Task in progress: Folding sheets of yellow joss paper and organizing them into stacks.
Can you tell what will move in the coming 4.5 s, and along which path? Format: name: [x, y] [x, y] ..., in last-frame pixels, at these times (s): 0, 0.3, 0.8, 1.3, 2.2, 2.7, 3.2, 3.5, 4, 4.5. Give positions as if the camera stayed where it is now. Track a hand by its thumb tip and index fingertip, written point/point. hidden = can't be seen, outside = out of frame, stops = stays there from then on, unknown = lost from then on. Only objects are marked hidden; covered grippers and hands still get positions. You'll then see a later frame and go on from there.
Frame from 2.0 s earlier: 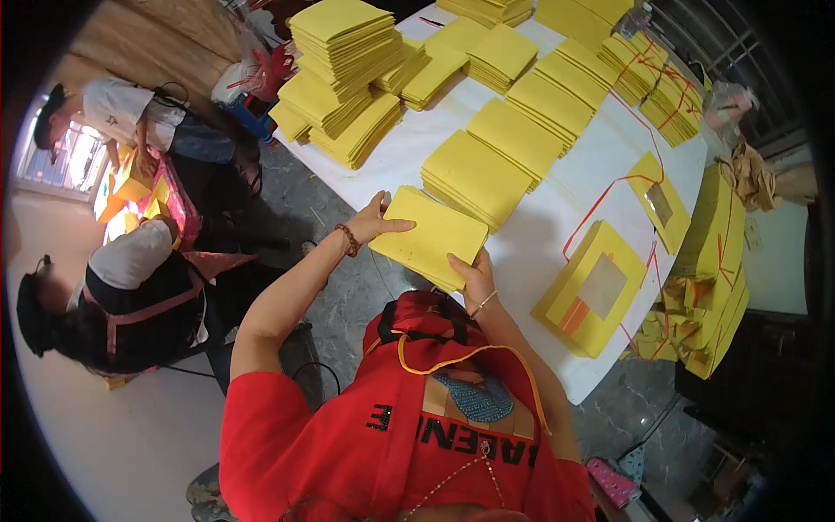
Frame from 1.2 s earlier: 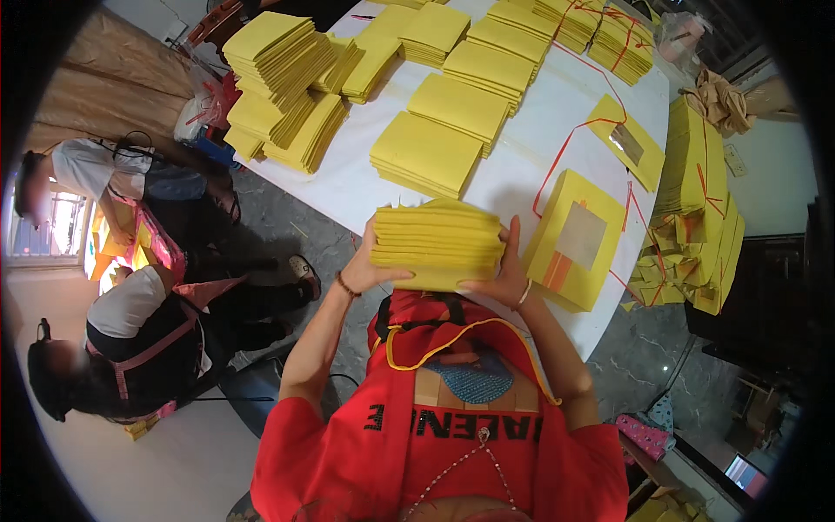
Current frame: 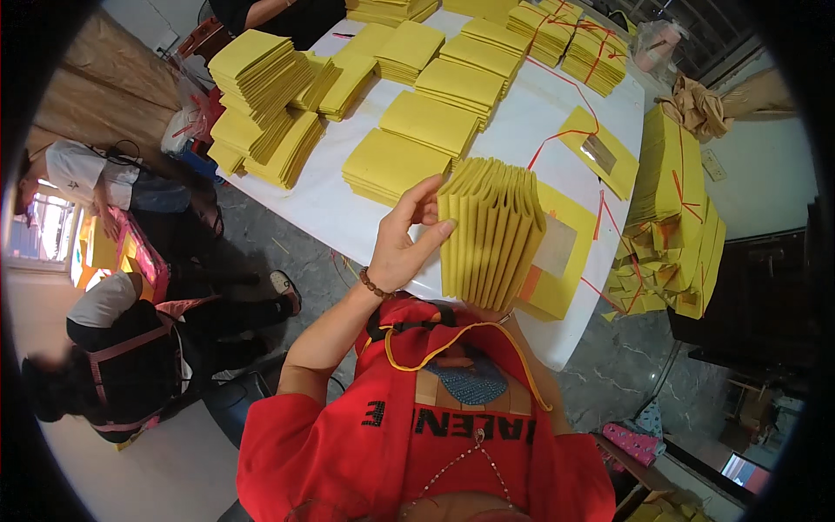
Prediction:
stack of folded yellow joss paper: [488, 232] [474, 234] [472, 238] [466, 235] [436, 252] [412, 271] [364, 237] [365, 226] [365, 221] [372, 224]
left hand: [447, 228]/[438, 178] [438, 222]/[433, 190] [443, 225]/[431, 195] [452, 224]/[422, 195] [367, 295]/[373, 212] [389, 284]/[388, 246] [328, 232]/[333, 223] [331, 212]/[335, 207] [343, 224]/[312, 230] [344, 234]/[316, 234]

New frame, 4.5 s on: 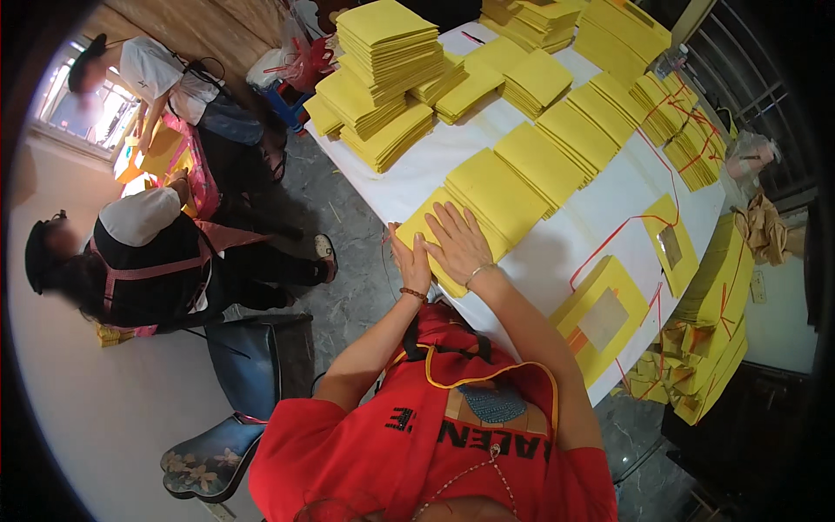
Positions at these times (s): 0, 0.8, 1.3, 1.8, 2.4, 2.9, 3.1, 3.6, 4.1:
stack of unfolded silver-foil joss paper: [600, 317] [600, 317] [600, 317] [600, 317] [600, 317] [603, 327] [606, 330] stops
left hand: [419, 236]/[389, 224] [455, 232]/[444, 192] [443, 227]/[442, 194] [448, 227]/[442, 190] [524, 298]/[530, 266] [571, 332]/[581, 308] [571, 334]/[581, 311] [554, 358]/[582, 346] [560, 357]/[579, 346]
right hand: [429, 244]/[430, 215] [429, 247]/[432, 210] [444, 250]/[444, 237] [441, 264]/[445, 247] [624, 356]/[626, 347] [604, 354]/[613, 346] [603, 356]/[614, 348] [609, 364]/[613, 354] [596, 374]/[595, 367]

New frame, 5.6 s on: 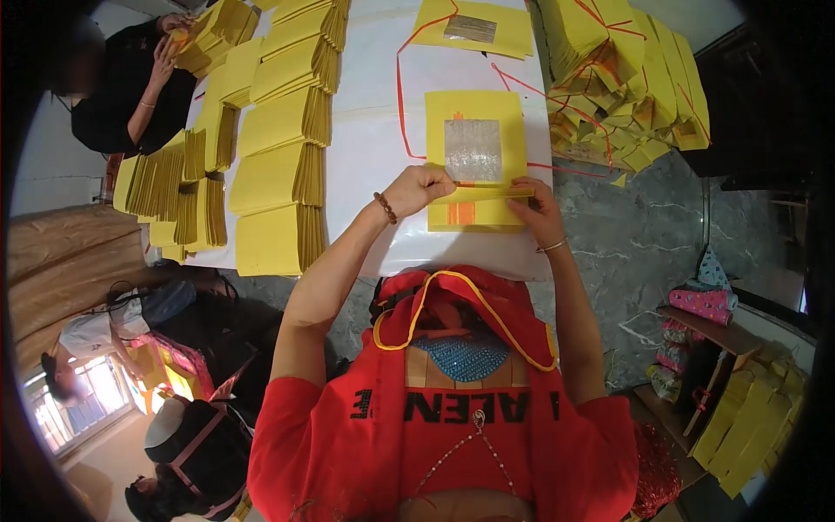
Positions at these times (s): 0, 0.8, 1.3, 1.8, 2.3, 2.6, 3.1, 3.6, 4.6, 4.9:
small bunch of yellow joss sheets: [475, 154] [476, 154] [478, 178] [482, 180] [481, 173] [478, 174] [480, 175] [479, 172] [471, 164] [478, 169]
left hand: [451, 189]/[449, 194] [439, 225]/[453, 172] [427, 208]/[452, 194] [450, 195]/[451, 183] [443, 182]/[439, 179] [441, 181]/[438, 180] [443, 178]/[433, 176] [443, 181]/[419, 165] [470, 216]/[485, 190] [463, 204]/[458, 164]
right hand: [510, 205]/[514, 186] [516, 208]/[519, 190] [522, 202]/[521, 181] [513, 216]/[512, 206] [516, 193]/[526, 172] [513, 194]/[519, 180] [508, 190]/[518, 184] [508, 187]/[514, 184] [476, 177]/[479, 149] [467, 186]/[474, 155]

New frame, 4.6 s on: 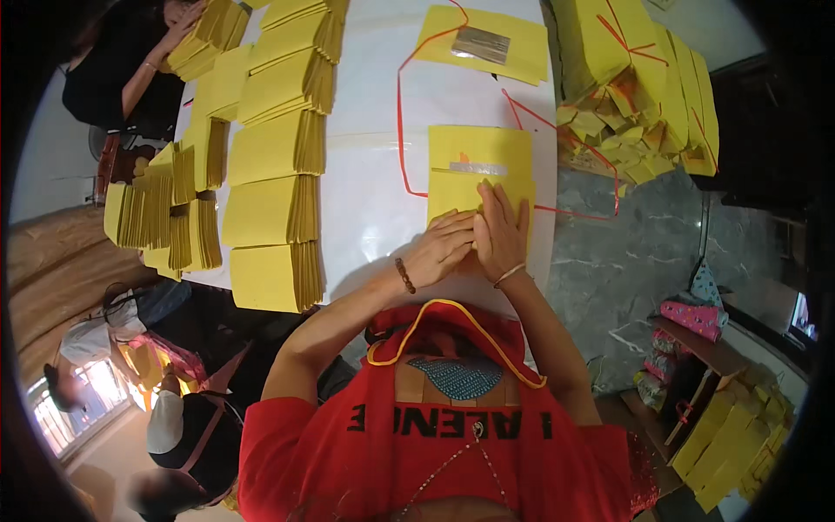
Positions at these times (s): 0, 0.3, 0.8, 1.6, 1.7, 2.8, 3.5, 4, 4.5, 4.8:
small bunch of yellow joss sheets: [474, 205] [479, 209] [480, 207] [480, 213] [480, 213] [479, 211] [431, 125] [373, 122] [400, 3] [390, 9]
red plastic string: [399, 72] [399, 72] [399, 72] [399, 72] [399, 72] [399, 72] [399, 72] [431, 45] [462, 77] [471, 91]
left hand: [469, 257]/[486, 233] [463, 244]/[460, 204] [467, 247]/[463, 207] [482, 251]/[483, 199] [482, 251]/[483, 200] [480, 237]/[495, 205] [404, 166]/[408, 130] [363, 167]/[357, 143] [385, 30]/[391, 2] [391, 23]/[400, 3]
right hand: [477, 221]/[483, 189] [468, 226]/[477, 194] [470, 231]/[473, 199] [491, 220]/[498, 186] [490, 220]/[496, 186] [519, 209]/[510, 178] [491, 48]/[491, 40] [467, 7]/[465, 7] [561, 151]/[560, 147] [513, 209]/[510, 195]

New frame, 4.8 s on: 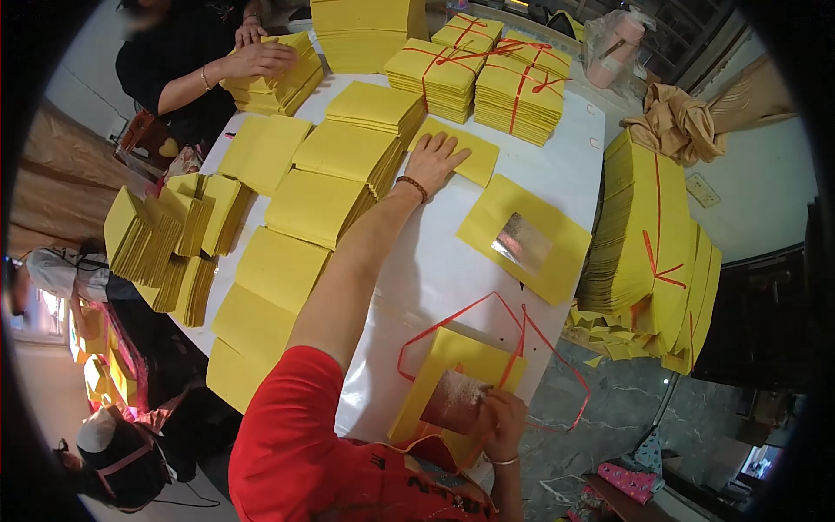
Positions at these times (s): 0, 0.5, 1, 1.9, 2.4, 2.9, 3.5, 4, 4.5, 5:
red plastic string: [496, 294] [499, 291] [500, 293] [534, 295] stops
left hand: [451, 165]/[469, 148] [453, 164]/[462, 143] [463, 169]/[463, 147] [502, 249]/[507, 222] [471, 309]/[479, 294] [413, 445]/[431, 437] [423, 422]/[424, 415] [424, 417]/[423, 413] stops
right hand: [485, 409]/[488, 400] [519, 416]/[521, 404] [583, 396]/[579, 387] [582, 374]/[575, 364] [523, 421]/[528, 412] [474, 439]/[475, 429] [471, 437]/[481, 421] [470, 434]/[482, 418] [471, 437]/[485, 412] [465, 446]/[485, 418]

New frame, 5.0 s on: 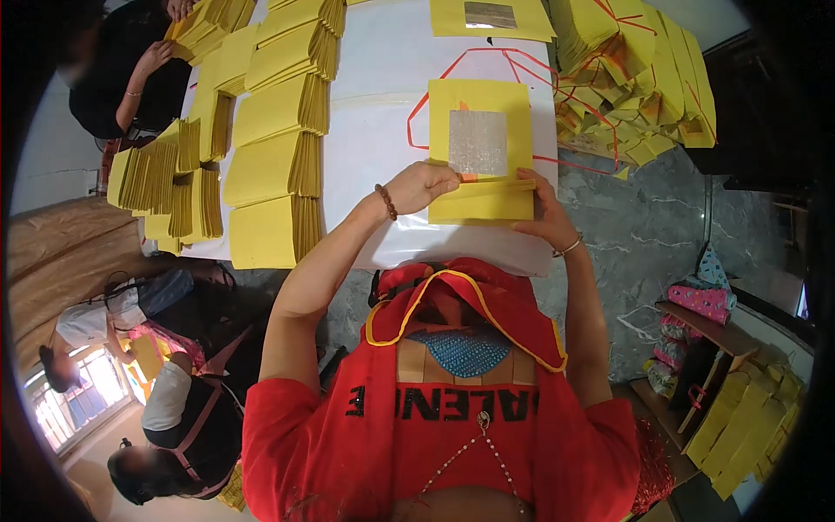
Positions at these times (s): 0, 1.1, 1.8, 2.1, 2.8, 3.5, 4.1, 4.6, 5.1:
small bunch of yellow joss sheets: [480, 142] [480, 143] [480, 159] [476, 189] [478, 171] [479, 168] [480, 169] [479, 165] [475, 164]
left hand: [455, 189]/[454, 193] [452, 197]/[454, 195] [428, 198]/[448, 182] [425, 233]/[446, 218] [436, 183]/[438, 174] [439, 173]/[436, 176] [438, 173]/[428, 176] [436, 164]/[422, 142] [501, 202]/[503, 156]
right hand: [516, 218]/[520, 175] [515, 206]/[519, 183] [520, 202]/[522, 170] [513, 240]/[502, 224] [515, 188]/[523, 167] [509, 180]/[518, 163] stops

